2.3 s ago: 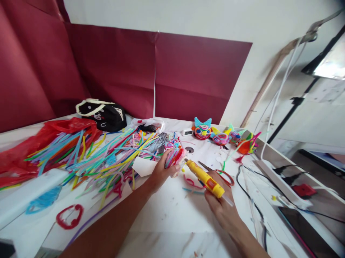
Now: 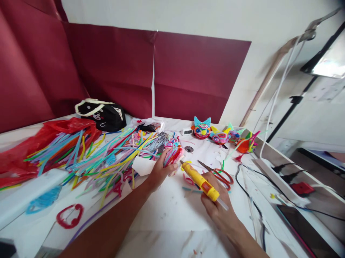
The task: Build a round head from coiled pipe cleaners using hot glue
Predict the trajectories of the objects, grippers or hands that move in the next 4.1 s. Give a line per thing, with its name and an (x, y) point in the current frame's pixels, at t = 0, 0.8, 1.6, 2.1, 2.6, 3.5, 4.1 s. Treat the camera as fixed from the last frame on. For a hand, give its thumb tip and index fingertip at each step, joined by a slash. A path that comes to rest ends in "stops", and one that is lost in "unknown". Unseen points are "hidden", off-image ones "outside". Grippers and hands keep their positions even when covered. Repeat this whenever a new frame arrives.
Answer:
yellow hot glue gun: (201, 182) (199, 184) (197, 186) (201, 183) (202, 183) (180, 200) (181, 207)
multicolored coiled pipe cleaner head: (173, 156) (172, 156) (172, 156) (173, 157) (174, 157) (167, 151) (177, 161)
left hand: (177, 164)/(173, 149) (176, 163)/(173, 148) (176, 163)/(172, 149) (176, 165)/(173, 149) (176, 166)/(174, 150) (169, 160)/(165, 142) (179, 172)/(176, 149)
right hand: (204, 192)/(200, 190) (202, 193)/(198, 190) (200, 193)/(196, 189) (203, 191)/(200, 188) (205, 190)/(201, 186) (192, 207)/(181, 196) (189, 168)/(187, 170)

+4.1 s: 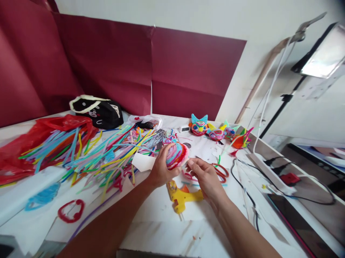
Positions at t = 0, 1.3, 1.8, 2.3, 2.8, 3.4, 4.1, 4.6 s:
multicolored coiled pipe cleaner head: (177, 156) (179, 159) (178, 158) (179, 160) (181, 161) (180, 161) (182, 161) (186, 160)
left hand: (178, 166)/(175, 144) (182, 168)/(178, 148) (179, 168)/(176, 148) (179, 170)/(177, 149) (182, 171)/(180, 150) (181, 172)/(181, 152) (185, 170)/(183, 151) (184, 171)/(181, 147)
right hand: (188, 161)/(186, 163) (188, 162)/(188, 168) (184, 167)/(186, 167) (184, 167)/(186, 170) (191, 167)/(189, 172) (189, 165)/(189, 174) (192, 164)/(191, 171) (198, 160)/(197, 167)

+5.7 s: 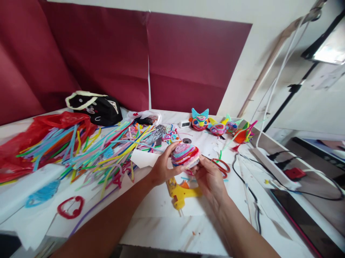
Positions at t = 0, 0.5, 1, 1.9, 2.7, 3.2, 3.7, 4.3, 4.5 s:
multicolored coiled pipe cleaner head: (185, 156) (186, 155) (185, 155) (186, 154) (197, 147) (202, 143) (204, 142) (193, 146) (191, 147)
left hand: (184, 168)/(179, 143) (183, 167)/(178, 142) (183, 167)/(178, 142) (184, 166)/(178, 140) (161, 144)/(162, 150) (167, 150)/(168, 152) (166, 150)/(165, 152) (164, 148)/(166, 149) (165, 149)/(168, 148)
right hand: (199, 157)/(199, 161) (200, 157)/(199, 159) (200, 157)/(198, 159) (201, 156)/(201, 158) (206, 152)/(203, 158) (208, 152)/(203, 155) (211, 150)/(208, 155) (207, 153)/(205, 156) (204, 153)/(205, 156)

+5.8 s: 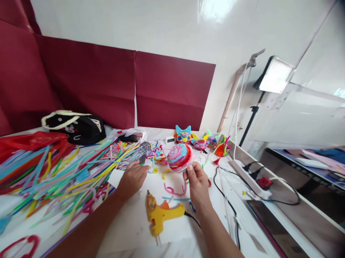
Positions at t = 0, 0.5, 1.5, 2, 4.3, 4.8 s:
multicolored coiled pipe cleaner head: (180, 157) (178, 156) (174, 157) (179, 154) (180, 151) (184, 151)
right hand: (189, 165)/(187, 171) (185, 171)/(181, 175) (183, 177)/(177, 172) (187, 173)/(182, 172) (188, 169)/(182, 172) unknown

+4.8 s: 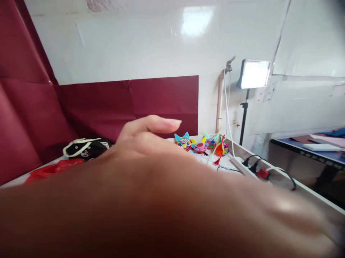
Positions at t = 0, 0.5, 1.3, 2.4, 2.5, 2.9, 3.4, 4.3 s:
multicolored coiled pipe cleaner head: (178, 157) (182, 156) (174, 165) (166, 171) (166, 171) (165, 169) (163, 169) (160, 174)

